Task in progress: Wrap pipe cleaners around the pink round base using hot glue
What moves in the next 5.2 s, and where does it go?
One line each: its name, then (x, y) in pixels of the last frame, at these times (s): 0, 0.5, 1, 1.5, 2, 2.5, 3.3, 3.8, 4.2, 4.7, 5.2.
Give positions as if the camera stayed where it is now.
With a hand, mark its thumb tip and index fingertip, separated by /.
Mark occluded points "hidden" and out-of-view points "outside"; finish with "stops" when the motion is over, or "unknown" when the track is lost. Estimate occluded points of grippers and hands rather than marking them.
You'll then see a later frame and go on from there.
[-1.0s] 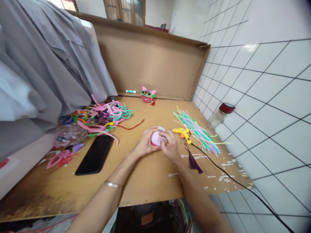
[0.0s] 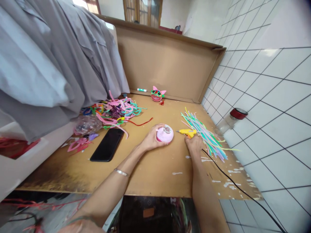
yellow hot glue gun: (189, 133) (184, 126) (180, 126) stops
right hand: (187, 136)/(193, 136) (184, 132)/(186, 129) (180, 132)/(183, 129) stops

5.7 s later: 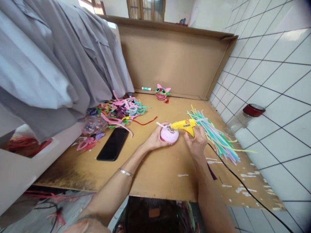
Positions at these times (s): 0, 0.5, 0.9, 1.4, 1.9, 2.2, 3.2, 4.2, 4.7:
yellow hot glue gun: (185, 125) (191, 124) (192, 128) (193, 131) (196, 134) stops

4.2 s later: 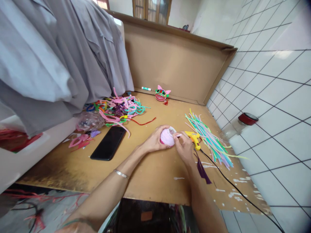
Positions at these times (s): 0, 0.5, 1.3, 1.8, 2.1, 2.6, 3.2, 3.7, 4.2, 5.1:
left hand: (170, 147)/(169, 128) (170, 147)/(169, 128) (170, 148)/(169, 128) (169, 147)/(169, 128) (170, 148)/(170, 129) (170, 148)/(170, 131) (170, 148)/(171, 131) (170, 148)/(171, 131) (170, 147)/(170, 132) (167, 135)/(168, 132)

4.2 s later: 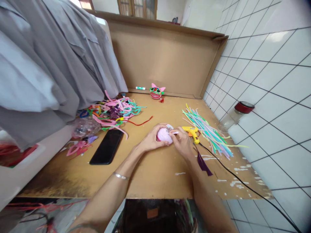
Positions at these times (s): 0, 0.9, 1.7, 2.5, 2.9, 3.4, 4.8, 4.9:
left hand: (169, 143)/(167, 129) (164, 132)/(165, 129) (165, 133)/(164, 130) (165, 133)/(164, 132) (165, 133)/(164, 127) (165, 133)/(166, 127) stops

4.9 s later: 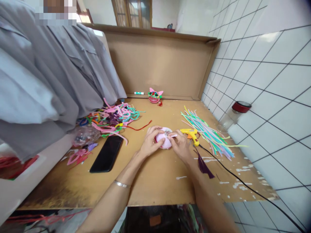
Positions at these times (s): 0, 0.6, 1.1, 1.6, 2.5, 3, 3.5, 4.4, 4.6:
left hand: (164, 139)/(164, 134) (164, 139)/(165, 131) (165, 139)/(164, 134) (164, 140)/(165, 131) (165, 140)/(164, 133) (165, 140)/(166, 130) (165, 140)/(165, 132) (165, 141)/(164, 135) (169, 146)/(165, 135)

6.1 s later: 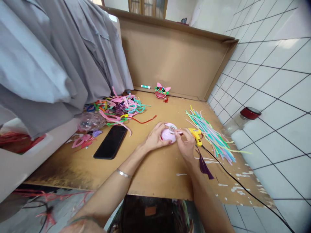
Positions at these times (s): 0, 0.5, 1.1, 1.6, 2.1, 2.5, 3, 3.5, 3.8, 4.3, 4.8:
right hand: (177, 133)/(174, 133) (177, 132)/(175, 136) (178, 132)/(176, 136) (178, 133)/(176, 136) (186, 129)/(180, 133) (180, 130)/(177, 126) (176, 132)/(171, 127) (178, 131)/(172, 127) (182, 130)/(175, 129) (175, 132)/(170, 128) (176, 131)/(169, 128)

